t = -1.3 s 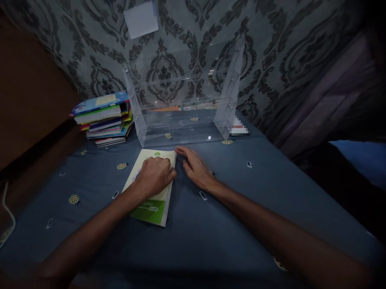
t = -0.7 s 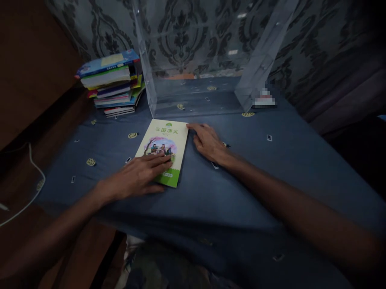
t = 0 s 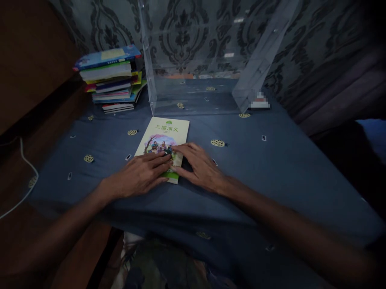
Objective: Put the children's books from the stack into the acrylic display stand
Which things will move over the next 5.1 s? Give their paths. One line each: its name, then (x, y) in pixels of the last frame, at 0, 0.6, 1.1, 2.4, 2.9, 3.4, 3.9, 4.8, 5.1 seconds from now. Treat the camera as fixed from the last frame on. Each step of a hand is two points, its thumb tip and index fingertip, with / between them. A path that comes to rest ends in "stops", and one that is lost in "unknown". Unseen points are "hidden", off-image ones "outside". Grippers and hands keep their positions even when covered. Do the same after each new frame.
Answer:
left hand: (168, 178)/(175, 165) (152, 143)/(156, 135) (148, 138)/(152, 130) (148, 142)/(152, 140) (152, 133)/(156, 129) (153, 133)/(160, 123) (157, 129)/(161, 122) (149, 128)/(157, 123) (163, 131)/(173, 126)
right hand: (172, 167)/(167, 148) (167, 185)/(169, 150) (166, 180)/(169, 151) (173, 168)/(171, 147) (174, 136)/(176, 122) (176, 137)/(176, 123) (177, 135)/(178, 123) (181, 133)/(179, 124) (184, 133)/(179, 122)

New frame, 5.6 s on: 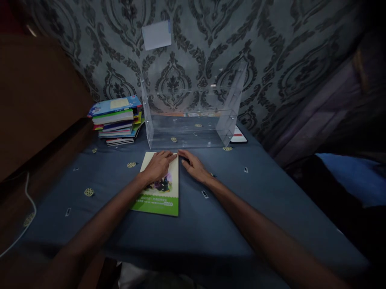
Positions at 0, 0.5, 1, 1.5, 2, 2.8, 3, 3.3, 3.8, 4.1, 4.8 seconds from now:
cream and green children's book: (159, 180) (158, 179) (157, 179) (151, 181) (151, 181) (151, 186) (159, 188) (172, 178) stops
left hand: (167, 163)/(178, 158) (171, 190)/(183, 187) (176, 214)/(183, 208) (176, 186)/(172, 178) (176, 182)/(173, 183) (153, 175)/(149, 171) (156, 173)/(149, 171) (161, 167)/(158, 165) (180, 214)/(182, 195) (181, 207)/(181, 199) (170, 178)/(173, 171)
right hand: (181, 162)/(176, 151) (182, 162)/(175, 153) (180, 161)/(174, 153) (188, 163)/(181, 159) (192, 163)/(184, 158) (183, 174)/(177, 173) (185, 168)/(179, 166) (186, 163)/(181, 160) (192, 188)/(183, 185) (194, 187)/(185, 185) (183, 188)/(177, 179)

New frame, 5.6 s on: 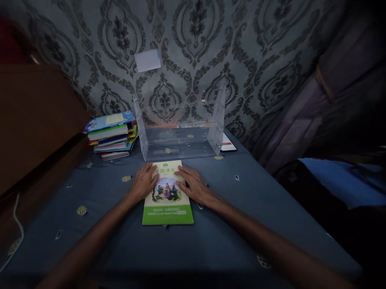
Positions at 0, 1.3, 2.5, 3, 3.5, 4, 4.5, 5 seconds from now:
left hand: (157, 174)/(157, 167) (170, 168)/(181, 163) (171, 168)/(179, 166) (171, 169)/(179, 165) (172, 170)/(182, 168) (176, 196)/(188, 196) (152, 175)/(160, 171) (142, 222)/(156, 216)
right hand: (177, 183)/(173, 174) (177, 176)/(175, 165) (185, 224)/(181, 204) (186, 225)/(182, 204) (186, 226)/(183, 205) (188, 224)/(183, 203) stops

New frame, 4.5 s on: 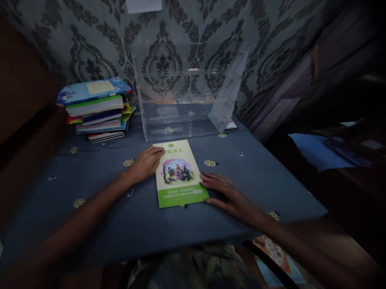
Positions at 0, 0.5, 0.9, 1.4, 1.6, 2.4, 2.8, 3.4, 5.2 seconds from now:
cream and green children's book: (179, 171) (176, 170) (174, 170) (174, 173) (173, 174) (172, 177) (171, 176) (175, 175) (185, 186)
left hand: (159, 158)/(167, 153) (162, 208)/(176, 200) (196, 211)/(209, 205) (198, 172)/(208, 167) (185, 156)/(191, 149) (170, 149)/(174, 144) (171, 149)/(174, 144) (169, 150)/(174, 144) (187, 181)/(190, 174)
right hand: (206, 199)/(198, 184) (207, 201)/(199, 185) (206, 200)/(199, 182) (215, 192)/(206, 173) (211, 186)/(202, 174) (188, 157)/(184, 144) stops

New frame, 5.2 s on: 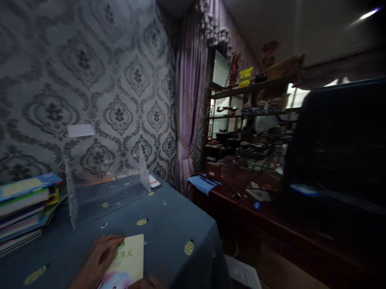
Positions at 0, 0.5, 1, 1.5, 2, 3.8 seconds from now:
cream and green children's book: (122, 267) (110, 232) (113, 255) (112, 266) (116, 266) (110, 264)
left hand: (116, 249)/(122, 241) (75, 245)/(103, 236) (86, 250)/(77, 253) (99, 233)/(102, 223) (99, 235)/(101, 224) (77, 221)/(75, 215)

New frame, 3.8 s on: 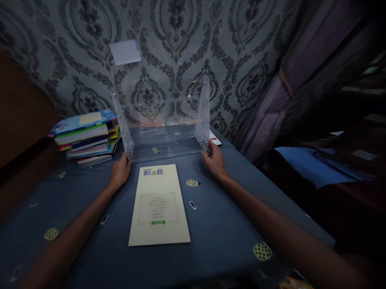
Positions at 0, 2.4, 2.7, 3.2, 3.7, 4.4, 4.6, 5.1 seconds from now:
cream and green children's book: (159, 201) (160, 168) (163, 154) (164, 168) (160, 176) (166, 168) (168, 177) (169, 181)
left hand: (131, 160)/(130, 154) (133, 149)/(147, 146) (131, 131)/(145, 125) (141, 131)/(154, 132) (143, 134)/(152, 137) (158, 147)/(146, 135) (159, 149)/(151, 141) (137, 156)/(146, 164)
right hand: (201, 151)/(206, 138) (178, 142)/(175, 153) (184, 122)/(172, 129) (174, 130)/(164, 134) (193, 132)/(167, 140) (182, 159)/(176, 157) (186, 156)/(179, 157) (174, 196)/(164, 191)

